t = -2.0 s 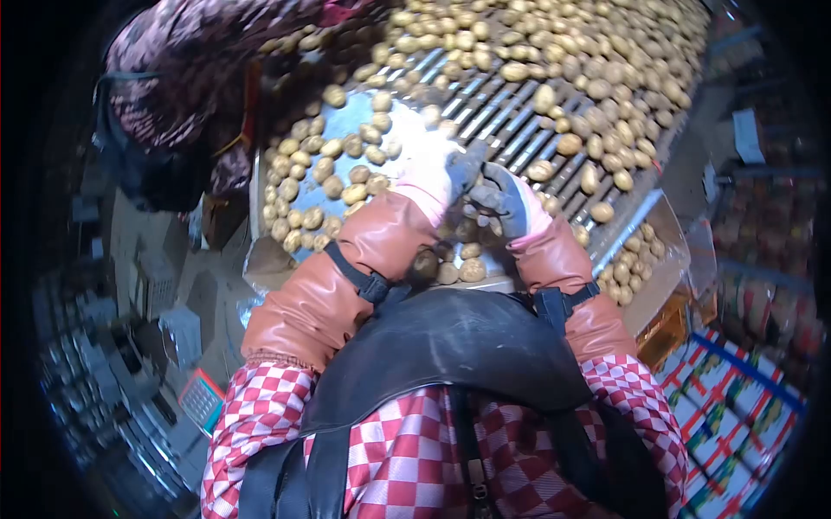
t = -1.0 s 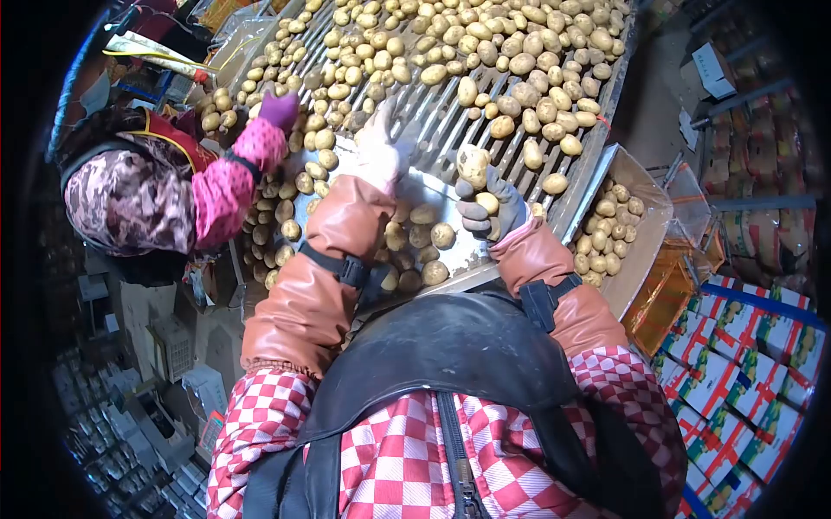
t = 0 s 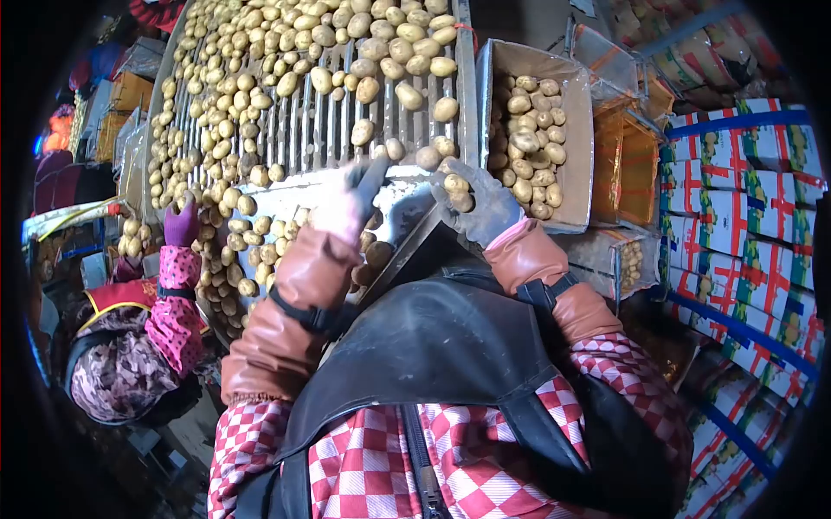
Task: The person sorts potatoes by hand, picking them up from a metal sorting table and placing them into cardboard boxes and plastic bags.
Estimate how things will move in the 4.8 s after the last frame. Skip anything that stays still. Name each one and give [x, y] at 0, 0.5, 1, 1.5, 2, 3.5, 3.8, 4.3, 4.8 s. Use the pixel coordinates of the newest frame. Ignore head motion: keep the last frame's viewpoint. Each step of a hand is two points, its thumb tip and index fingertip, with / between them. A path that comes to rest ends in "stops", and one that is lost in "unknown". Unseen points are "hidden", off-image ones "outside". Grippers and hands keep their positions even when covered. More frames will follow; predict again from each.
handful of yellow potatoes: [457, 192] [496, 189] hidden hidden hidden hidden hidden hidden hidden
handful of three large potatoes: hidden hidden hidden hidden hidden [371, 107] [483, 113] hidden hidden
left hand: [390, 168]/[393, 168] [311, 225]/[293, 208] [319, 255]/[293, 234] [298, 297]/[269, 290] [314, 290]/[281, 281] [347, 261]/[323, 229] [339, 244]/[331, 220] [295, 270]/[268, 263] [329, 299]/[309, 280]
right hand: [473, 165]/[456, 163] [513, 174]/[503, 160] [605, 183]/[596, 172] [368, 147]/[367, 135] [352, 108]/[351, 82] [397, 66]/[354, 100] [532, 94]/[512, 111] [598, 106]/[587, 101] [332, 158]/[324, 150]

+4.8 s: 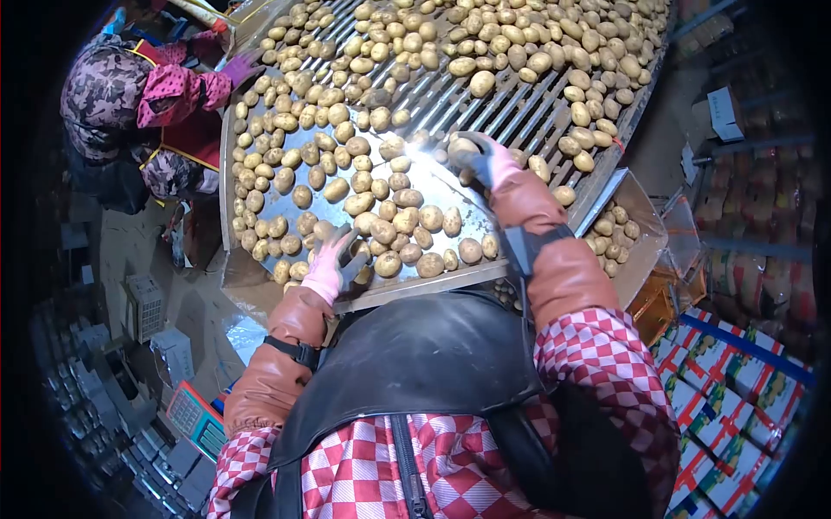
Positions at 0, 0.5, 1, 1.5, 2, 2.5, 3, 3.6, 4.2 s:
oval brown potato: [462, 152] [543, 211] [577, 257] [511, 164] [536, 184] [614, 304] [657, 343] hidden hidden
large brown potato: [511, 161] [511, 161] [511, 161] [511, 161] [529, 158] [628, 281] hidden hidden hidden
left hand: [367, 258]/[361, 230] [436, 182]/[460, 151] [449, 171]/[460, 159] [463, 226]/[470, 221] [392, 250]/[401, 243] [450, 218]/[461, 212] [476, 226]/[485, 230] [409, 197]/[411, 185] [364, 249]/[360, 216]
right hand: [463, 155]/[459, 143] [570, 196]/[539, 192] [605, 247]/[589, 236] [522, 167]/[523, 149] [555, 174]/[539, 171] [643, 295]/[637, 273] [672, 343]/[668, 331] [531, 219]/[498, 214] [563, 280]/[550, 279]

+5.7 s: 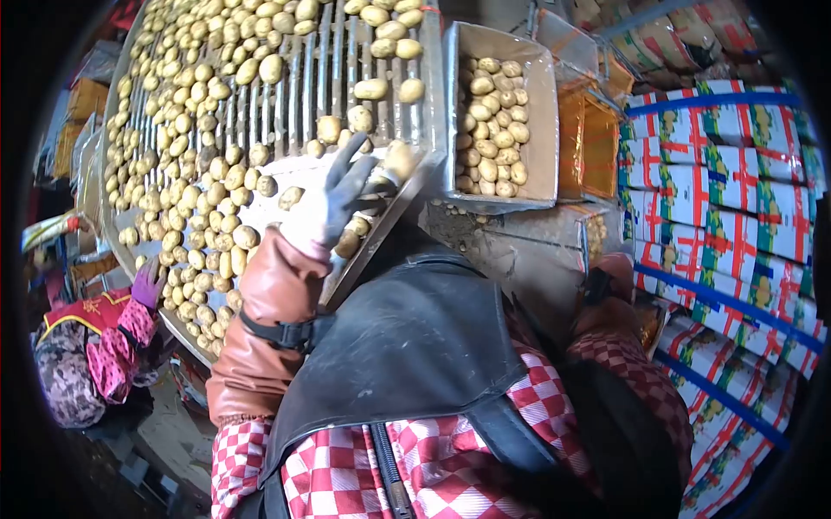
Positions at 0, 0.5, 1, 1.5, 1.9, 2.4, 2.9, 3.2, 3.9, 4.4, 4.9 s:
pair of yellow potatoes: hidden hidden hidden hidden hidden [332, 227] [319, 200] hidden hidden hidden hidden
left hand: [367, 164]/[359, 136] [250, 286]/[233, 280] [260, 356]/[252, 351] [261, 309]/[248, 291] [253, 241]/[242, 237] [211, 288]/[204, 287] [236, 245]/[232, 243] [244, 267]/[232, 265] [283, 300]/[269, 287] [206, 209]/[191, 201] [191, 294]/[178, 291]
right hand: [629, 249]/[624, 246] [415, 148]/[409, 146] [311, 266]/[293, 275] [410, 140]/[413, 117] [352, 201]/[336, 178] [305, 224]/[304, 232] [302, 192]/[300, 186] [483, 102]/[482, 82] [307, 154]/[293, 127] [297, 245]/[278, 242] [238, 150]/[230, 132]

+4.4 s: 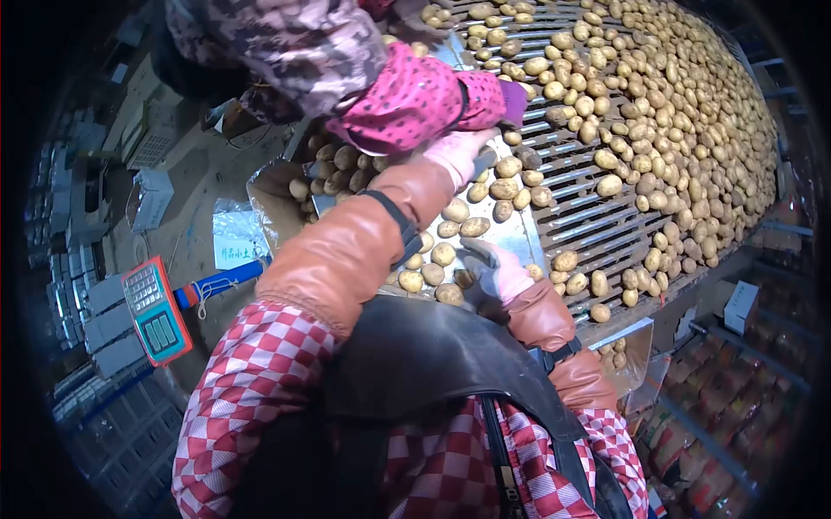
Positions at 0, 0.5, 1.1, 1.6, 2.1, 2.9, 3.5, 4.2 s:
dark mud-covered potato: [527, 157] [527, 157] [527, 157] [527, 157] [517, 183] [494, 236] [508, 267] [501, 273]
left hand: [497, 157]/[500, 132] [386, 135]/[384, 114] [421, 265]/[444, 242] [417, 97]/[407, 70] [419, 227]/[423, 200] [510, 263]/[522, 209] [545, 303]/[553, 284] [519, 308]/[533, 279]
right hand: [473, 265]/[468, 239] [551, 177]/[563, 160] [494, 257]/[499, 232] [494, 280]/[502, 256] [486, 201]/[480, 175] [519, 239]/[504, 219] [551, 259]/[530, 249] [520, 267]/[508, 263]

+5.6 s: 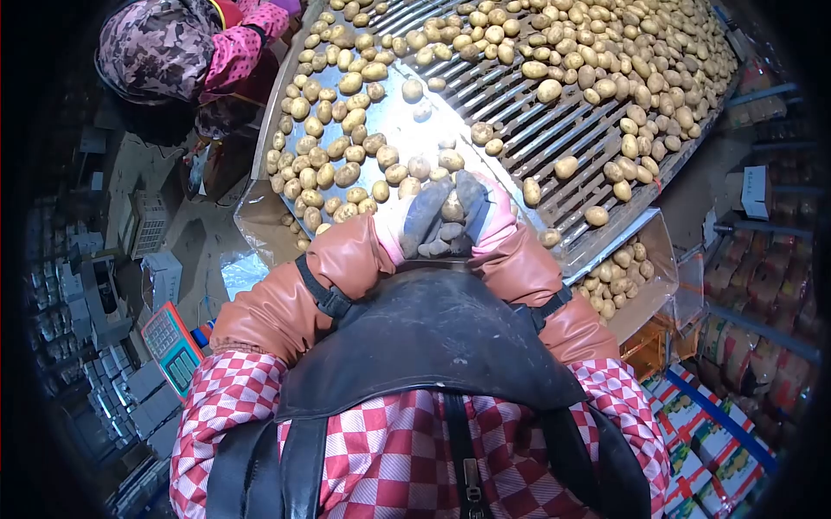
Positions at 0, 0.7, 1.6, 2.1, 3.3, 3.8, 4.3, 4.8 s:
left hand: [451, 183]/[467, 198] [456, 185]/[453, 157] [313, 161]/[318, 141] [325, 96]/[319, 95] [372, 194]/[369, 160] [376, 208]/[379, 190] [362, 239]/[353, 219] [309, 167]/[302, 141]
right hand: [476, 172]/[454, 171] [555, 148]/[546, 141] [478, 168]/[483, 158] [460, 149]/[455, 143] [624, 234]/[617, 223] [507, 175]/[507, 163] [407, 173]/[406, 167] [450, 168]/[447, 156]

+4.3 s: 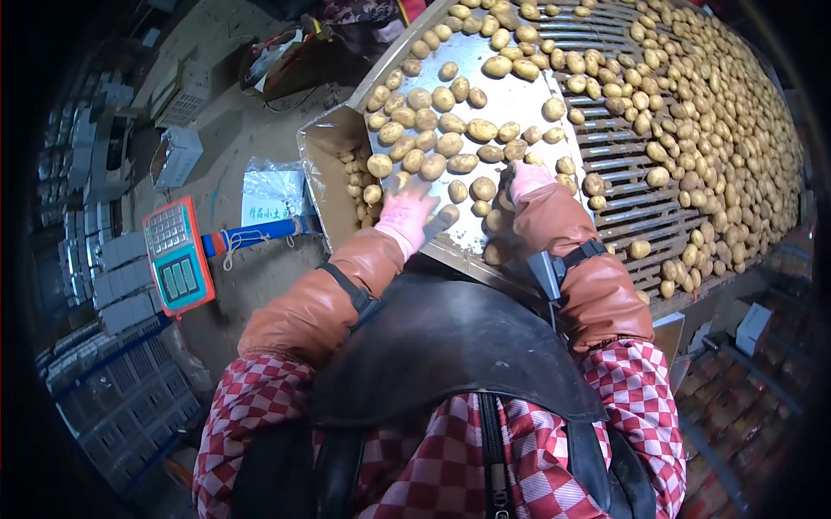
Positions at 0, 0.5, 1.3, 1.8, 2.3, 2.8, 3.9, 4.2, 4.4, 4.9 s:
left hand: [448, 225]/[446, 200] [422, 124]/[427, 94] [522, 188]/[535, 160] [476, 202]/[482, 179] [440, 222]/[459, 194] [442, 143]/[435, 119] [422, 115]/[418, 111] [431, 146]/[433, 132] [470, 160]/[471, 161] [482, 121]/[479, 112]
right hand: [515, 181]/[514, 174] [559, 201]/[561, 188] [681, 365]/[680, 356] [631, 257]/[621, 246] [543, 125]/[559, 108] [564, 213]/[566, 201] [565, 214]/[563, 202] [549, 213]/[539, 206] [559, 200]/[537, 194] [569, 237]/[569, 212]

